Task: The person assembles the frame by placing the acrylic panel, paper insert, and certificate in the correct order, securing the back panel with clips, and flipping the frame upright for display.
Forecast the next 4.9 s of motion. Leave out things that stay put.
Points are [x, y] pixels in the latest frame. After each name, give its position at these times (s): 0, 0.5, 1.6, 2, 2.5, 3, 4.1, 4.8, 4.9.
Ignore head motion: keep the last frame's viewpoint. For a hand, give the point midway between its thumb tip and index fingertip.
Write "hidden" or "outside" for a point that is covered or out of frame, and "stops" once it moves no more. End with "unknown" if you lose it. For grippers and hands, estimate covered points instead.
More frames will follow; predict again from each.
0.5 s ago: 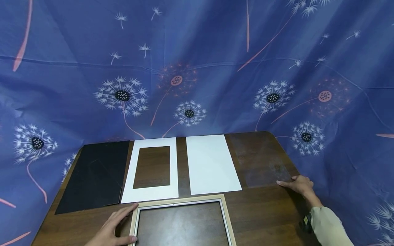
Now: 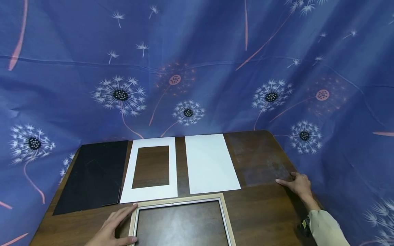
clear acrylic sheet: [259, 156] [260, 157] [267, 160] [273, 163] [273, 166] [261, 173] [194, 225] [182, 230] [182, 230]
right hand: [290, 178] [291, 178] [307, 175] [316, 177] [313, 175] [296, 169] [241, 205] [226, 211] [225, 211]

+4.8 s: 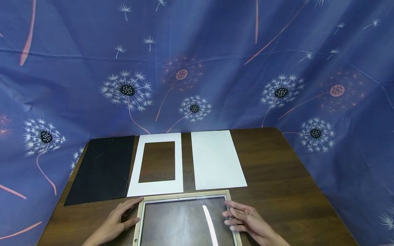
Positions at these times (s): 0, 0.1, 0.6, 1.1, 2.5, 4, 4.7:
left hand: [144, 211] [144, 211] [144, 210] [145, 211] [151, 238] [147, 244] outside
right hand: [233, 209] [232, 209] [229, 209] [230, 212] [237, 237] outside outside

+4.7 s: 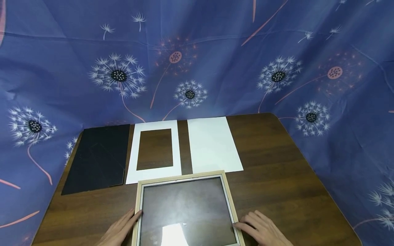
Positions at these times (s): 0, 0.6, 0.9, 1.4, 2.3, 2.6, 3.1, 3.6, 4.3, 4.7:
left hand: [144, 233] [146, 239] [147, 238] [147, 237] [143, 236] outside [142, 228] [139, 225] [141, 224] [143, 223]
right hand: [240, 241] [221, 244] outside [224, 239] [233, 216] [235, 214] [236, 214] [235, 206] [233, 205] [233, 203]

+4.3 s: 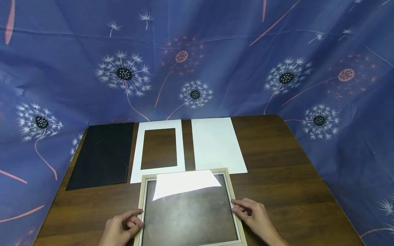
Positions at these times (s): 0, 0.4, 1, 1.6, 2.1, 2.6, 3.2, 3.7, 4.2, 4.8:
left hand: [143, 224] [144, 223] [150, 214] [152, 202] [153, 195] [156, 196] [151, 183] [144, 195] [148, 198] [147, 204]
right hand: [236, 208] [236, 207] [234, 201] [226, 188] [221, 183] [218, 187] [219, 177] [221, 168] [225, 180] [226, 176]

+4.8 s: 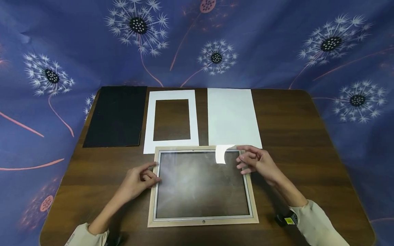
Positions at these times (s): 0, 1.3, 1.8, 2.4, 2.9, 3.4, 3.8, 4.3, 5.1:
clear acrylic sheet: [202, 181] [280, 183] [267, 205] [214, 197] [208, 195] [203, 193] [200, 193] [197, 196] [201, 198]
wooden picture frame: [202, 184] [195, 198] [194, 204] [199, 195] [199, 193] [197, 189] [197, 193] [197, 196] [201, 198]
left hand: [161, 174] [150, 188] [146, 185] [152, 180] [153, 179] [152, 177] [156, 181] [154, 183] [158, 205]
right hand: [244, 154] [330, 158] [312, 163] [270, 165] [266, 165] [258, 165] [252, 170] [244, 177] [248, 215]

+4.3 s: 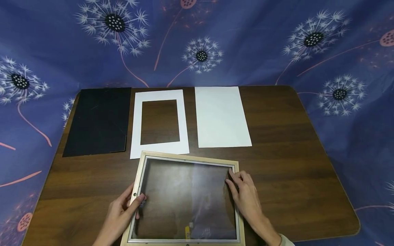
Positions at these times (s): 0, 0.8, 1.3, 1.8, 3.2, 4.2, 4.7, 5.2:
clear acrylic sheet: [187, 199] [191, 200] [193, 199] [194, 193] stops
wooden picture frame: [187, 199] [191, 201] [192, 199] [195, 193] stops
white mat with rectangular window: [160, 122] [160, 122] [160, 122] [160, 122] [160, 126] [157, 104] [171, 137] [184, 172]
left hand: [142, 189] [147, 212] [153, 205] [151, 205] [139, 135] [122, 105] [138, 117] [162, 141]
right hand: [233, 177] [238, 214] [236, 207] [238, 199] [244, 183] [241, 180] [249, 165] [248, 161]

